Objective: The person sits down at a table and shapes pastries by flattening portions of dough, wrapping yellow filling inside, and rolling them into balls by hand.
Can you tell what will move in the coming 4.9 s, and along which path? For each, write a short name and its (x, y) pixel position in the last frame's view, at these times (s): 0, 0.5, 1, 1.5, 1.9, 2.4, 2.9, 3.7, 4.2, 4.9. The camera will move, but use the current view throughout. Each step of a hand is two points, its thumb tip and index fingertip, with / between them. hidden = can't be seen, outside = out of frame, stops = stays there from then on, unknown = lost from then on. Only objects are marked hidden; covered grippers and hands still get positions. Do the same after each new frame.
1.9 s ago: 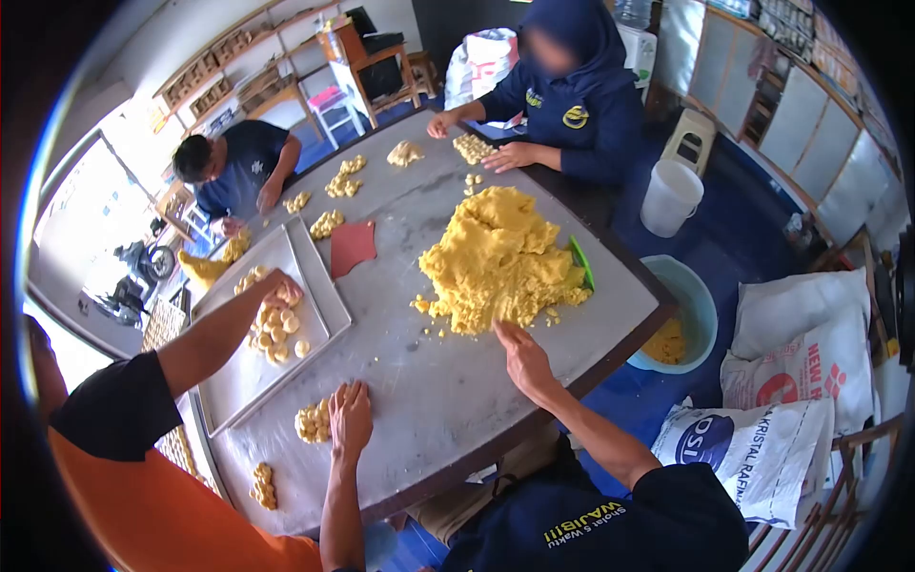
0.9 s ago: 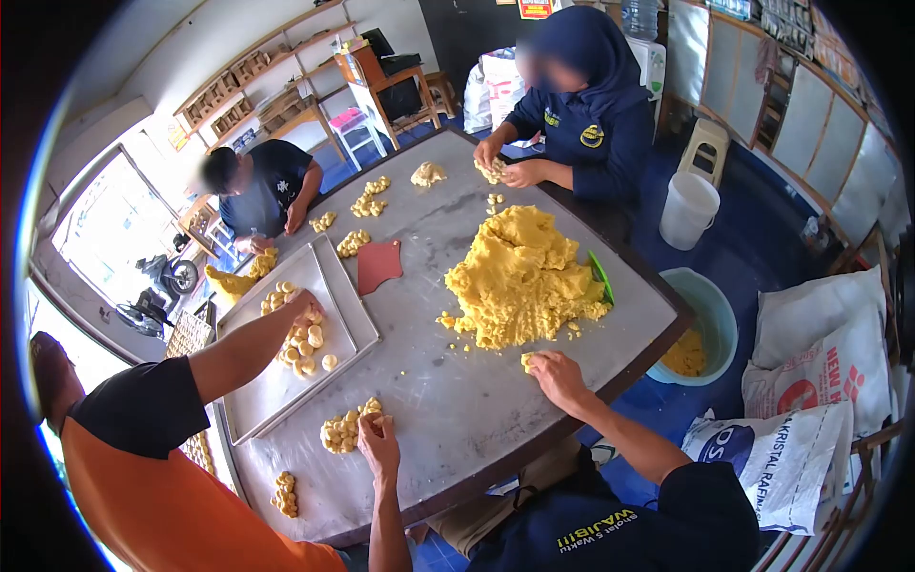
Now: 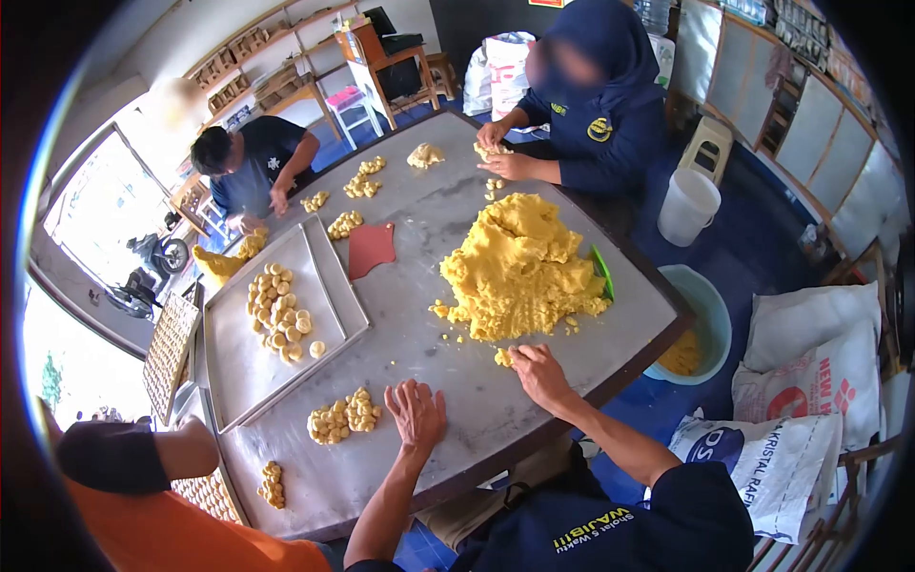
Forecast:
small pale dough piece: (411, 426) (439, 432) (436, 433) (459, 413) (446, 415) (441, 426) (442, 427) (423, 427) (427, 429) (431, 429)
small lump of yellow filling: (503, 357) (507, 359) (507, 359) (507, 359) (507, 359) (507, 359) (507, 359) (521, 350) (538, 347) hidden
left hand: (437, 393)/(423, 389) (425, 395)/(406, 391) (427, 432)/(423, 428) (453, 404)/(454, 400) (456, 411)/(453, 408) (456, 422)/(446, 416) (456, 418)/(445, 411) (423, 424)/(432, 422) (422, 426)/(420, 423) (435, 439)/(428, 424)
right hand: (518, 365)/(511, 350) (540, 383)/(537, 364) (559, 343)/(561, 352) (528, 383)/(518, 365) (457, 423)/(445, 414) (446, 425)/(437, 412) (448, 425)/(439, 415) (532, 364)/(519, 347) (540, 353)/(536, 336) (437, 339)/(436, 338)

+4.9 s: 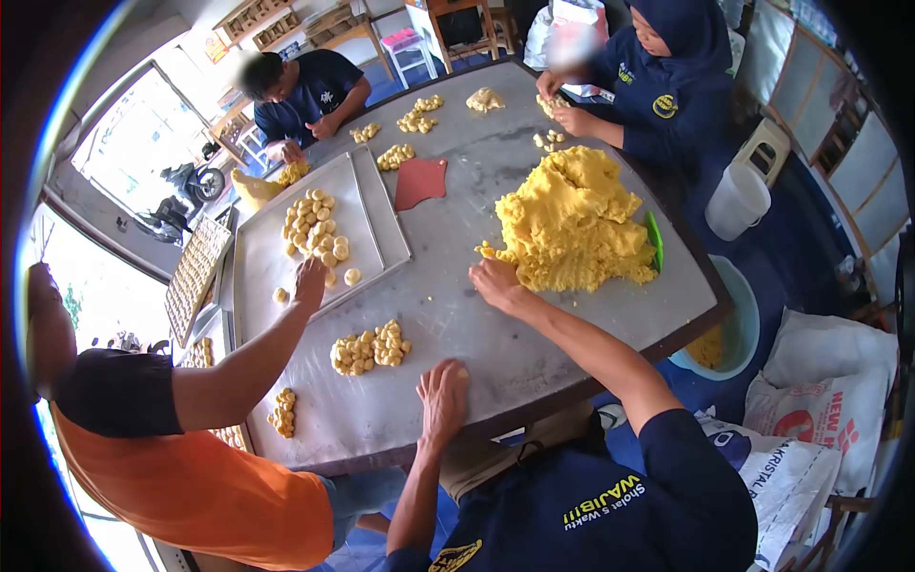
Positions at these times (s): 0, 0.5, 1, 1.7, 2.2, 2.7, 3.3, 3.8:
small lump of yellow filling: hidden (479, 261) (531, 309) (544, 312) (537, 315) stops
left hand: (463, 383)/(458, 366) (374, 314)/(350, 301) (404, 362)/(399, 353) (448, 379)/(457, 358) (475, 330)/(457, 321) (476, 323)/(463, 314) (470, 369)/(461, 357) (458, 362)/(457, 358)
right hand: (480, 280)/(478, 279) (486, 288)/(483, 274) (538, 322)/(529, 304) (559, 326)/(546, 301) (546, 322)/(536, 312) (556, 330)/(550, 310) (576, 327)/(567, 304) (564, 316)/(550, 312)

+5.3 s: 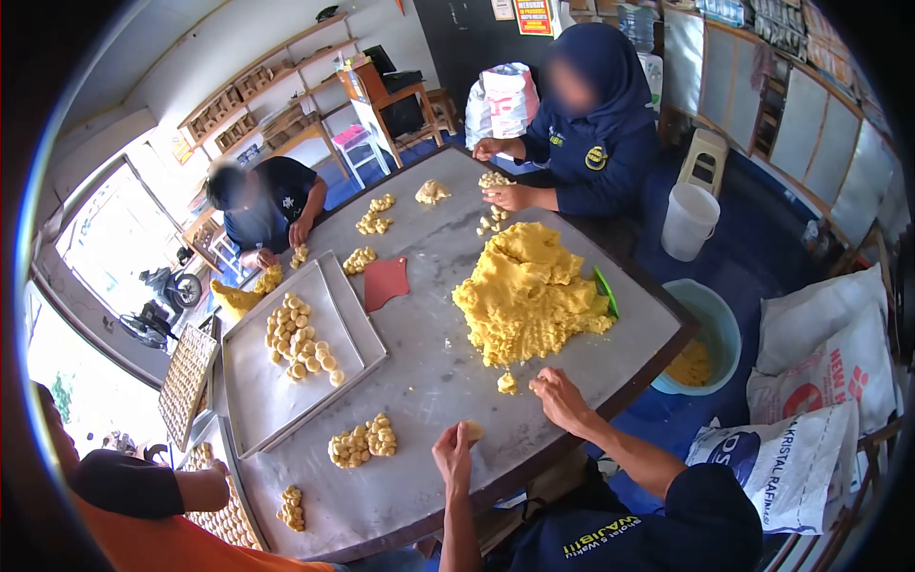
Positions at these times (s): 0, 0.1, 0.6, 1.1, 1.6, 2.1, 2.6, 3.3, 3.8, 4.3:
small pale dough piece: (472, 430) (479, 424) (462, 438) hidden hidden hidden (453, 449) (459, 453) (326, 334) (326, 334)
small lump of yellow filling: (506, 383) (506, 383) (506, 383) (506, 383) (506, 383) (520, 391) (515, 359) hidden hidden hidden
left hand: (462, 423)/(466, 422) (468, 417)/(475, 417) (477, 437)/(470, 437) (477, 435)/(466, 432) (477, 437)/(468, 434) (437, 435)/(454, 438) (445, 442)/(445, 439) (455, 454)/(447, 443) (388, 424)/(382, 413) (385, 428)/(378, 423)
right hand: (542, 395)/(531, 383) (525, 404)/(515, 395) (473, 438)/(460, 428) (465, 449)/(461, 446) (465, 435)/(455, 422) (528, 397)/(517, 387) (525, 359)/(516, 358) (532, 364)/(524, 343) (542, 386)/(530, 374) (544, 384)/(528, 364)

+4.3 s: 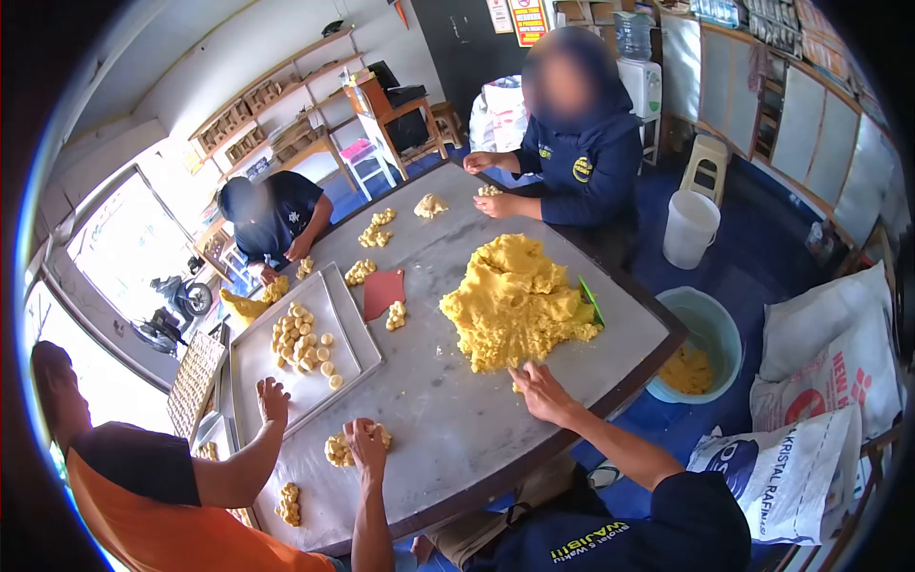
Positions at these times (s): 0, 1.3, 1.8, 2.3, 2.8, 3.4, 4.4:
left hand: (376, 428)/(370, 423) (435, 424)/(422, 415) (435, 433)/(418, 426) (432, 456)/(426, 451) (429, 451)/(428, 448) (439, 443)/(448, 442) (456, 458)/(446, 452)
right hand: (528, 390)/(512, 370) (517, 393)/(514, 387) (528, 420)/(515, 405) (512, 430)/(490, 420) (475, 425)/(463, 410) (457, 449)/(445, 441) (435, 468)/(431, 467)

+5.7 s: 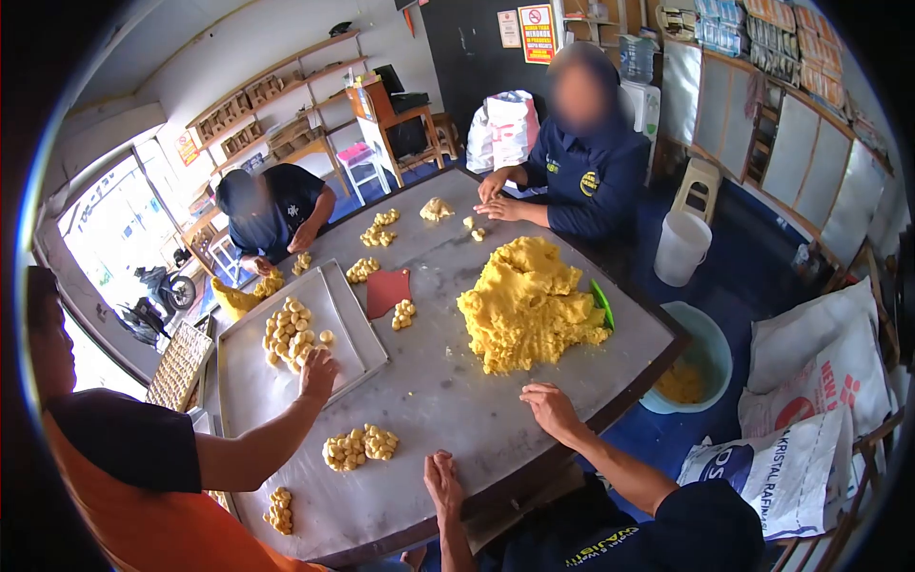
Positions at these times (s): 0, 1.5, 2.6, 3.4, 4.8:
large chunk of yellow filling: hidden hidden hidden (480, 307) (476, 326)
left hand: (436, 454)/(450, 457) (459, 471)/(449, 454) (343, 467)/(338, 466) (413, 469)/(420, 469) (412, 471)/(411, 466)
right hand: (532, 401)/(524, 396) (529, 415)/(512, 406) (522, 402)/(515, 397) (458, 303)/(484, 265) (477, 359)/(452, 302)

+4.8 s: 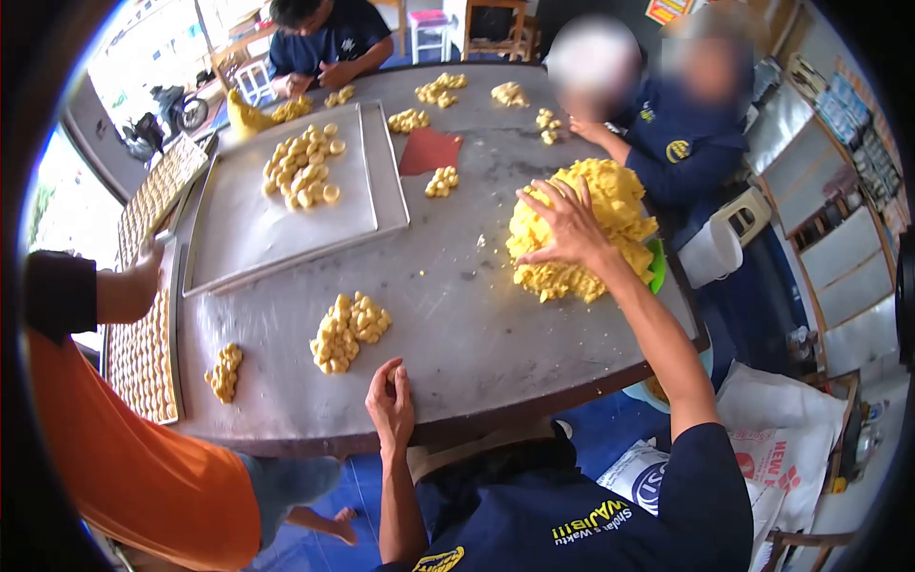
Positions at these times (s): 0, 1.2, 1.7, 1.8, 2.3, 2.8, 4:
large chunk of yellow filling: (540, 229) (523, 285) (519, 281) (517, 282) (524, 292) stops
left hand: (401, 369)/(400, 363) (414, 372)/(415, 358) (452, 357)/(439, 351) (450, 334)/(437, 324) (460, 308)/(442, 294) (438, 329)/(425, 319) (415, 356)/(413, 351)
right hand: (523, 266)/(524, 190) (519, 307)/(554, 262) (500, 302)/(555, 275) (499, 310)/(552, 276) (529, 327)/(541, 302) (560, 324)/(564, 294) (561, 323)/(558, 308)

